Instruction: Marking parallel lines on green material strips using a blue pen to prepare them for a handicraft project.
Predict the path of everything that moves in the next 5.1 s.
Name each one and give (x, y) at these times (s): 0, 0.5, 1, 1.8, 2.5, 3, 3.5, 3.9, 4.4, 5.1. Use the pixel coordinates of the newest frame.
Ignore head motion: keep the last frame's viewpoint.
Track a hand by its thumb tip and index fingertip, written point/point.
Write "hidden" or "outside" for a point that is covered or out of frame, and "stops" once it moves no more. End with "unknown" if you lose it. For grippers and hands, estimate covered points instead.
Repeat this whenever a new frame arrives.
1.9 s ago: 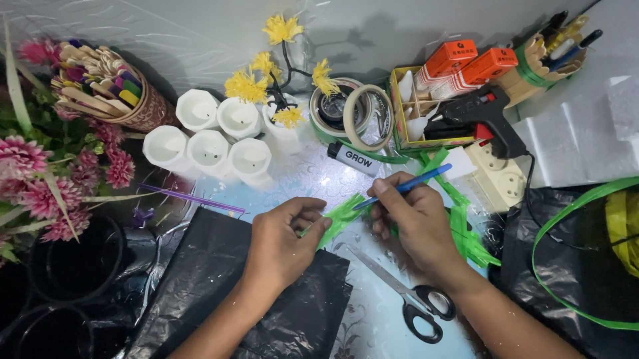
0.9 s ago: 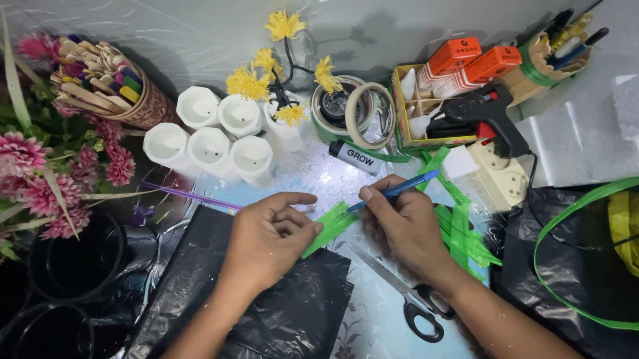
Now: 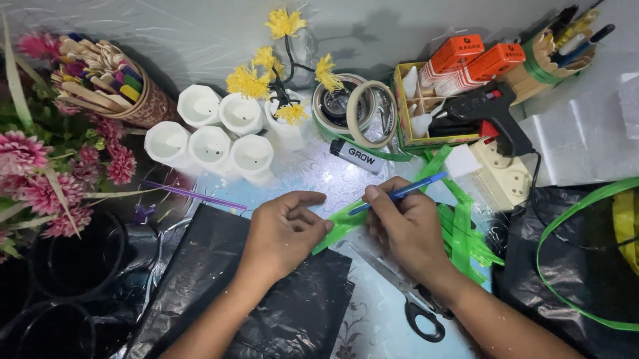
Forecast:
short green plastic strip: (340, 224) (337, 226) (330, 226) (338, 224) (325, 227) (339, 222) (339, 222) (337, 223) (326, 233) (335, 193)
blue pen-style cutter: (399, 192) (395, 196) (431, 191) (397, 195) (397, 198) (430, 188) (400, 194) (395, 195) (395, 197) (411, 200)
left hand: (325, 225)/(322, 202) (319, 225)/(319, 202) (309, 226)/(312, 200) (321, 224)/(319, 200) (304, 227)/(309, 200) (316, 223)/(320, 200) (318, 222)/(319, 198) (320, 221)/(319, 199) (309, 233)/(315, 203) (313, 206)/(300, 186)
right hand: (368, 189)/(363, 204) (363, 195)/(361, 209) (402, 178)/(392, 189) (368, 192)/(364, 206) (368, 192)/(366, 205) (400, 177)/(392, 192) (370, 189)/(365, 203) (369, 190)/(365, 204) (367, 191)/(366, 203) (382, 200)/(370, 199)

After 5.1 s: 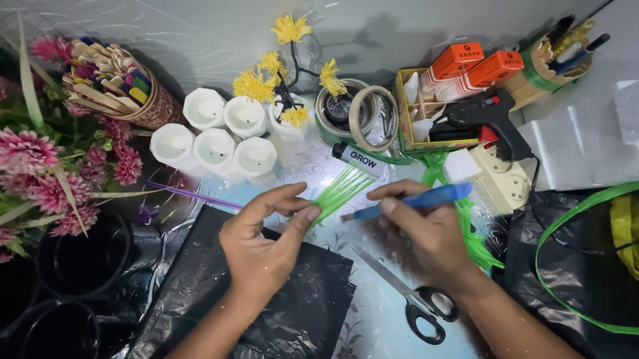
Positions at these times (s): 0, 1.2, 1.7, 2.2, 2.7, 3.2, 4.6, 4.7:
short green plastic strip: (337, 195) (348, 213) (333, 206) (334, 199) (333, 211) (330, 210) (332, 213) (333, 214)
blue pen-style cutter: (411, 202) (402, 222) (407, 213) (428, 192) (412, 188) (390, 197) stops
left hand: (316, 208)/(303, 188) (352, 232)/(348, 229) (341, 222)/(338, 229) (337, 215)/(338, 217) (326, 214)/(314, 188) (325, 217)/(312, 188) (329, 224)/(324, 195) (329, 224)/(326, 195)
right hand: (384, 203)/(371, 201) (357, 221)/(358, 226) (370, 210)/(367, 216) (405, 179)/(386, 183) (385, 187)/(374, 193) (360, 195)/(355, 204) (357, 204)/(353, 208) (360, 197)/(356, 203)

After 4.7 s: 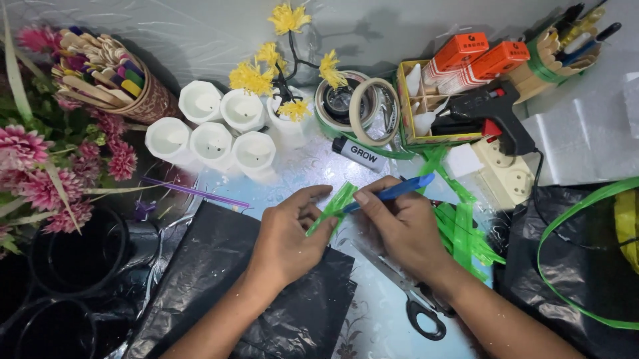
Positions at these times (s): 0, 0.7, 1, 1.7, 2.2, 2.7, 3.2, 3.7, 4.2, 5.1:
short green plastic strip: (333, 209) (330, 223) (334, 220) (335, 217) (336, 217) (333, 221) (338, 212) (330, 219) (343, 216) (342, 220)
blue pen-style cutter: (389, 193) (394, 189) (419, 182) (393, 195) (440, 180) (395, 195) (426, 187) (400, 190) (439, 167) (413, 184)
left hand: (329, 220)/(327, 190) (331, 228)/(338, 195) (331, 225)/(337, 194) (330, 223)/(334, 189) (320, 217)/(324, 182) (325, 218)/(329, 178) (326, 215)/(327, 184) (323, 215)/(331, 183) (327, 224)/(324, 193) (324, 208)/(325, 191)
right hand: (360, 192)/(356, 198) (364, 191)/(363, 196) (390, 177)/(386, 181) (362, 193)/(361, 199) (414, 165)/(401, 177) (359, 194)/(360, 200) (389, 177)/(385, 183) (368, 183)/(367, 192) (428, 167)/(396, 168) (397, 183)/(362, 193)

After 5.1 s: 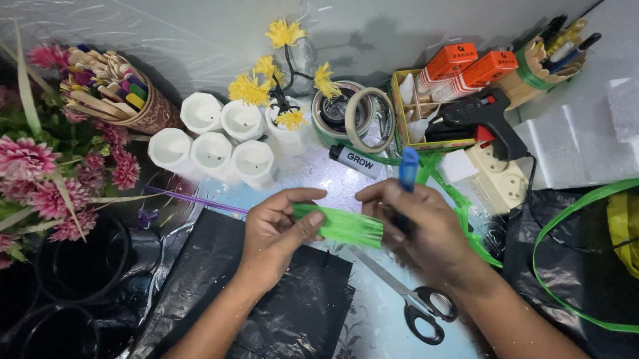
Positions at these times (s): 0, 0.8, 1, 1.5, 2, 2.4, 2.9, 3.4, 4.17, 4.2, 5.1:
short green plastic strip: (337, 225) (313, 207) (326, 226) (328, 206) (328, 200) (321, 209) stops
blue pen-style cutter: (405, 189) (372, 206) (386, 194) (375, 186) (417, 177) (436, 171) (416, 192) (394, 212) (379, 219) (380, 220) (410, 221)
left hand: (319, 214)/(321, 197) (327, 204)/(330, 210) (338, 224)/(336, 230) (309, 211)/(307, 180) (358, 252)/(323, 196) (329, 251)/(324, 199) (347, 255)/(319, 191) stops
right hand: (389, 189)/(356, 199) (344, 227)/(344, 221) (349, 222)/(351, 209) (357, 200)/(355, 210) (392, 174)/(373, 190) (417, 158)/(393, 175) (387, 184)/(377, 186) (362, 213)/(359, 202) (350, 222)/(341, 213) (350, 222)/(341, 213) (380, 222)/(371, 216)

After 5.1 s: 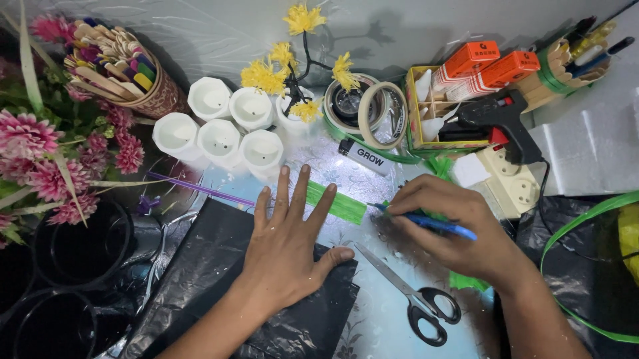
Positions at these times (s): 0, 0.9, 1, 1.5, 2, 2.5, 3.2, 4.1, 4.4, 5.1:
blue pen-style cutter: (426, 221) (398, 221) (405, 222) (428, 223) (392, 219) (415, 229) (392, 220) (419, 220) (394, 224) (425, 230)
right hand: (395, 221)/(386, 214) (366, 224)/(358, 213) (368, 226)/(363, 218) (393, 228)/(384, 217) (361, 224)/(352, 211) (380, 229)/(370, 225) (362, 226)/(351, 213) (382, 226)/(378, 209) (361, 230)/(351, 215) (391, 234)/(383, 230)

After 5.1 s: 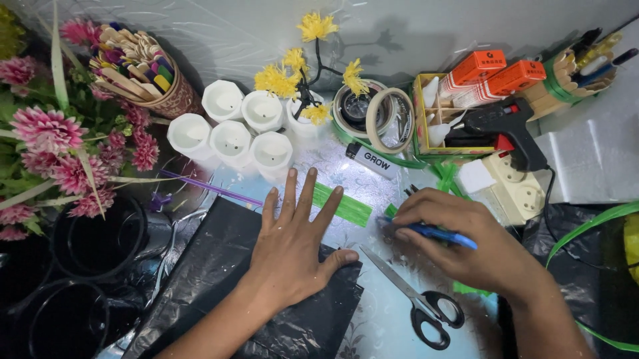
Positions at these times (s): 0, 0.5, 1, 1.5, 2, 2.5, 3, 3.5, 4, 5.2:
blue pen-style cutter: (430, 231) (397, 227) (416, 234) (413, 224) (397, 230) (429, 233) (394, 229) (413, 235) (414, 230) (402, 229)
right hand: (397, 235)/(390, 231) (367, 233)/(356, 219) (385, 240)/(375, 232) (376, 231)/(372, 216) (367, 237)/(358, 224) (396, 242)/(387, 232) (363, 238)/(353, 223) (382, 242)/(369, 234) (377, 238)/(369, 220) (370, 235)/(361, 222)

